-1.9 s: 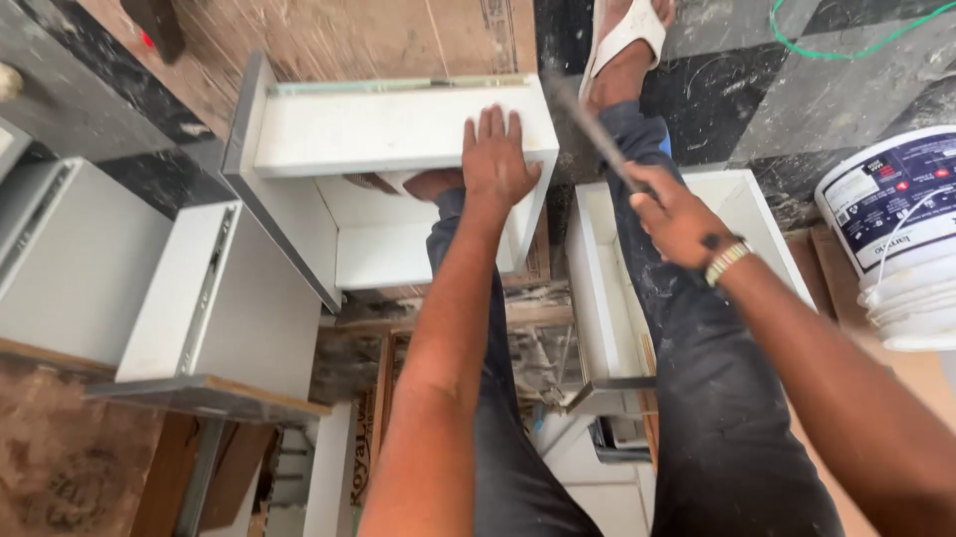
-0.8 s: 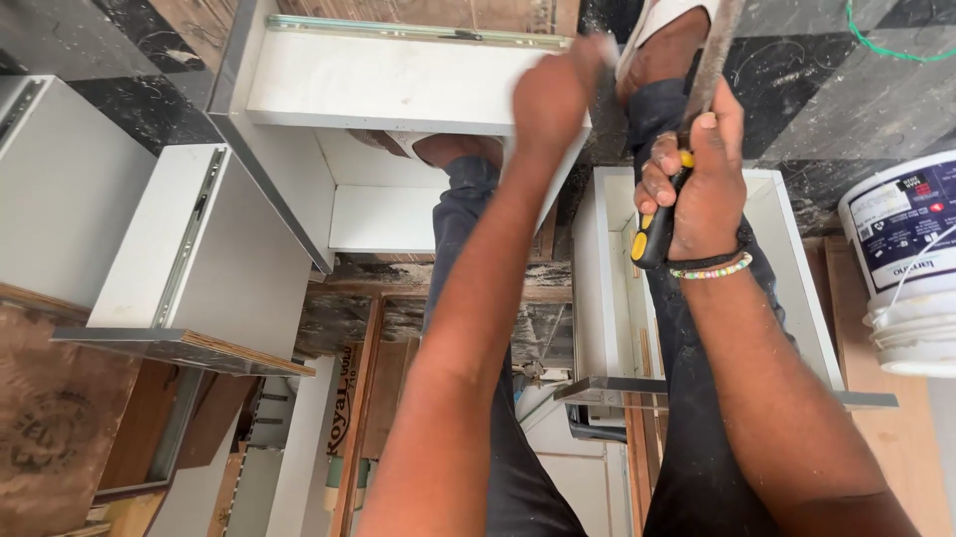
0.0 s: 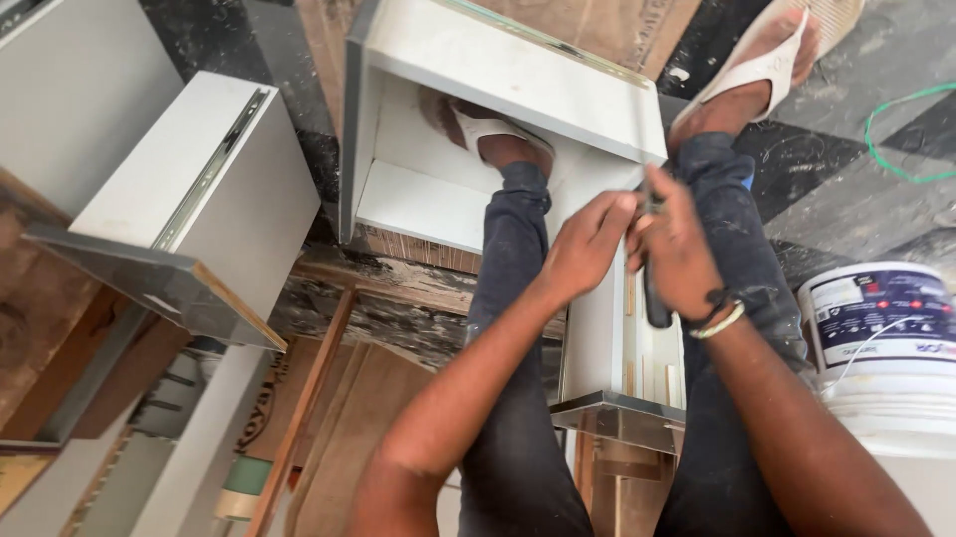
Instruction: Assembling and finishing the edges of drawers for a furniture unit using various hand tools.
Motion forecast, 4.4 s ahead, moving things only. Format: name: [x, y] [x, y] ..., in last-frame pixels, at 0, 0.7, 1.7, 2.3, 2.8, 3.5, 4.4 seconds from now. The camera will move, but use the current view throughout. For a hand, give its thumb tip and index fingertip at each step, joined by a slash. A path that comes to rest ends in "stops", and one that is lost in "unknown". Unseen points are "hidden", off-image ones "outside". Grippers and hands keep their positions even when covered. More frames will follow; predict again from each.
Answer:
metal file with black and yellow handle: [651, 209] [433, 182] [422, 162] [423, 158] [457, 145] [507, 165] [375, 141]
left hand: [625, 201]/[634, 196] [455, 245]/[498, 239] [428, 233]/[449, 233] [429, 219]/[448, 221] [464, 205]/[488, 220] [503, 225]/[528, 229] [380, 213]/[397, 208]
right hand: [649, 213]/[656, 163] [435, 212]/[434, 166] [422, 150]/[416, 92] [419, 138]/[407, 88] [467, 132]/[453, 90] [497, 153]/[503, 99] [376, 114]/[365, 79]

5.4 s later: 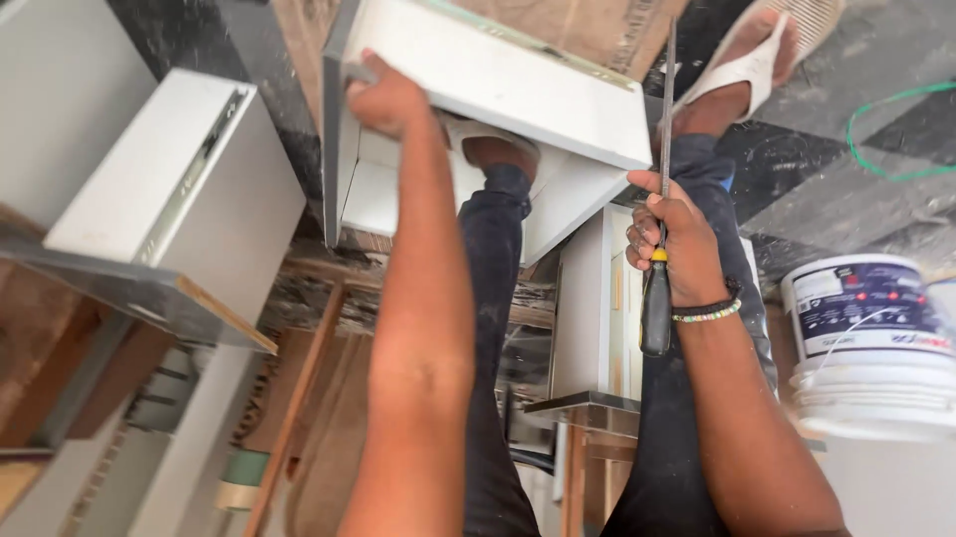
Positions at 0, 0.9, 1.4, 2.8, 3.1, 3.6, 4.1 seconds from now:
metal file with black and yellow handle: [663, 191] [681, 158] [671, 176] [686, 173] [680, 189] [709, 158] [701, 149]
left hand: [361, 42]/[365, 73] [575, 142]/[567, 131] [593, 167]/[556, 126] [415, 9]/[417, 1] [619, 178]/[612, 155] [491, 102]/[462, 90] [423, 197]/[416, 203]
right hand: [654, 199]/[632, 181] [668, 172]/[645, 154] [659, 182]/[636, 166] [674, 175]/[654, 166] [666, 179]/[646, 167] [695, 175]/[682, 159] [686, 175]/[679, 153]

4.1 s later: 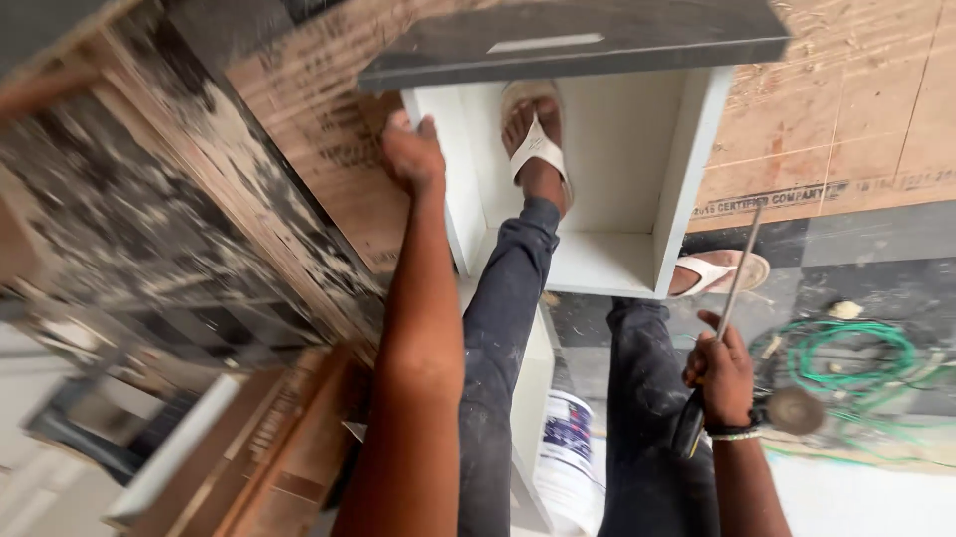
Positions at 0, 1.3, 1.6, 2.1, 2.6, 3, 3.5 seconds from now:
metal file with black and yellow handle: [723, 328] [817, 394] [918, 465] outside outside outside outside
white drawer with dark grey front: [565, 149] [565, 149] [565, 149] [565, 149] [565, 149] [529, 220] [545, 252]
left hand: [433, 118]/[412, 113] [515, 243]/[500, 236] [552, 290]/[536, 278] [589, 364]/[573, 317] [609, 320]/[578, 295] [662, 255]/[625, 253] [663, 219]/[641, 223]
right hand: [704, 335]/[697, 314] [797, 395]/[786, 372] [893, 467]/[880, 432] outside [937, 449]/[925, 425] outside outside

